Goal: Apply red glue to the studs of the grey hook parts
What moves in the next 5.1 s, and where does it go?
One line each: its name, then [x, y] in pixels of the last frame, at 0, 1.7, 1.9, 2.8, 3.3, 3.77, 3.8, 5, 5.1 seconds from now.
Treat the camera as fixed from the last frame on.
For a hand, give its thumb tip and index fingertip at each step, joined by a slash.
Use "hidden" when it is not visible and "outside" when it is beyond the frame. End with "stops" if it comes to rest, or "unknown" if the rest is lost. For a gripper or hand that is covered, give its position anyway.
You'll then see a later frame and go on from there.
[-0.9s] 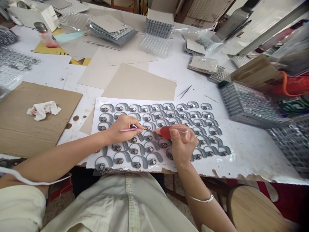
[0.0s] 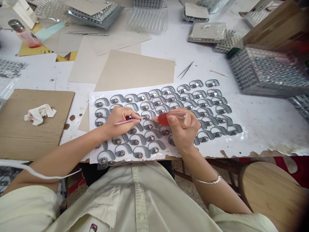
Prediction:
pink applicator stick: [127, 121] [100, 133] [100, 126] [139, 141] stops
red glue squeeze bottle: [170, 119] [202, 115] [201, 110] [179, 119] [170, 118] stops
white sheet of grey hook parts: [159, 121] [168, 119] [168, 116] [163, 113] stops
left hand: [139, 121]/[139, 121] [118, 131]/[116, 129] [118, 123]/[116, 120] [145, 131]/[145, 131] [145, 131]/[144, 133] stops
right hand: [169, 115]/[169, 117] [227, 106]/[202, 116] [226, 102]/[203, 111] [172, 116]/[177, 110] [162, 115]/[167, 112] stops

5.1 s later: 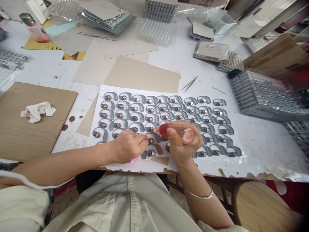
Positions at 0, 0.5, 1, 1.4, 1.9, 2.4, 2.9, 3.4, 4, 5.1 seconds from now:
pink applicator stick: [139, 152] [138, 152] [138, 152] [138, 151] [137, 147] [135, 145] [135, 142] [132, 136] [131, 129] [131, 127]
left hand: [146, 141]/[143, 144] [145, 141]/[143, 143] [144, 141]/[144, 143] [142, 141]/[144, 142] [143, 138]/[145, 141] [144, 137]/[147, 139] [146, 136]/[146, 137] [146, 133]/[145, 135] [144, 131]/[144, 132] [143, 130]/[143, 131]
right hand: [167, 127]/[171, 125] [170, 128]/[176, 125] [168, 127]/[173, 126] [169, 128]/[175, 125] [169, 130]/[176, 128] [168, 133]/[175, 130] [169, 132]/[176, 129] [169, 133]/[175, 130] [168, 134]/[175, 130] [167, 133]/[172, 130]

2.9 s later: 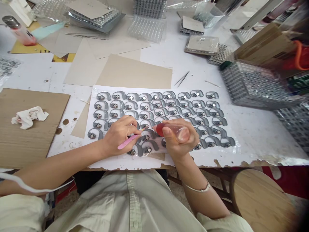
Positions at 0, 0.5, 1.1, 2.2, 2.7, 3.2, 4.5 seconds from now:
pink applicator stick: [129, 140] [127, 134] [126, 128] [126, 126] [126, 124] [126, 124] [139, 171]
red glue squeeze bottle: [171, 132] [170, 132] [169, 133] [168, 133] [167, 133] [166, 132] [176, 143]
left hand: [140, 133]/[141, 134] [141, 130]/[140, 132] [138, 128]/[138, 129] [138, 128]/[137, 129] [138, 127]/[138, 128] [138, 127]/[137, 128] [142, 158]/[146, 155]
right hand: [162, 127]/[169, 124] [162, 129]/[168, 125] [161, 129]/[168, 125] [160, 129]/[165, 126] [160, 129]/[166, 124] [157, 130]/[165, 124] [170, 143]/[172, 133]

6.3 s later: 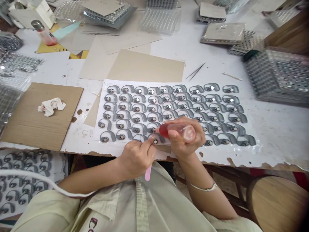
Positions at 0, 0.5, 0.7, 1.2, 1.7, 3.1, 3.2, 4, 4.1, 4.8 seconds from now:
pink applicator stick: [150, 162] [149, 162] [149, 162] [149, 162] [149, 162] [140, 133] [138, 129] [134, 122] stops
red glue squeeze bottle: [175, 131] [176, 131] [176, 131] [179, 131] [181, 132] [180, 136] [180, 136] [179, 137] [178, 137] [175, 137]
left hand: [151, 146]/[151, 150] [152, 146]/[150, 151] [152, 146]/[150, 151] [151, 146]/[150, 151] [151, 146]/[150, 149] [147, 133]/[149, 136] [147, 132]/[149, 134] [147, 130]/[147, 129] stops
right hand: [166, 129]/[171, 128] [168, 129]/[172, 128] [168, 128]/[173, 129] [171, 129]/[174, 127] [174, 129]/[176, 128] [169, 134]/[179, 127] [169, 134]/[179, 127] [170, 135]/[177, 133] [170, 135]/[176, 132] [167, 137]/[175, 129]

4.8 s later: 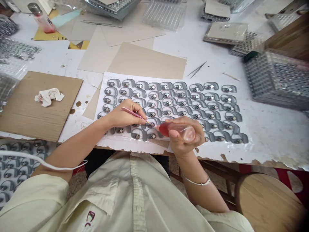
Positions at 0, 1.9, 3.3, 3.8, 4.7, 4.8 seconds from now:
pink applicator stick: [134, 114] [142, 168] stops
red glue squeeze bottle: [175, 131] [182, 141] [175, 140] [176, 140] [182, 143] [181, 143]
left hand: [146, 123]/[145, 122] [147, 151]/[152, 154] stops
right hand: [166, 130]/[175, 123] [178, 141]/[182, 129] [167, 140]/[178, 130] [169, 139]/[179, 128] [175, 142]/[185, 132] [174, 142]/[184, 132]

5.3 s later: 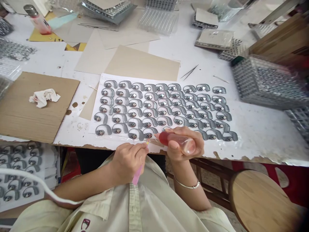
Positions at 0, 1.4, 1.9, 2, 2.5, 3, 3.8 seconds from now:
pink applicator stick: [140, 168] [130, 146] [128, 139] [127, 138] [127, 138] [127, 138] [120, 150]
red glue squeeze bottle: [175, 142] [176, 146] [174, 146] [173, 146] [174, 146] [176, 145] [263, 139]
left hand: [144, 150]/[147, 152] [141, 142]/[143, 144] [140, 139]/[141, 140] [140, 139]/[141, 139] [140, 139]/[140, 139] [140, 139]/[141, 139] [134, 143]/[138, 142]
right hand: [167, 141]/[177, 132] [169, 145]/[179, 135] [167, 146]/[177, 136] [167, 147]/[176, 136] [167, 147]/[178, 137] [169, 145]/[181, 136] outside/[258, 142]

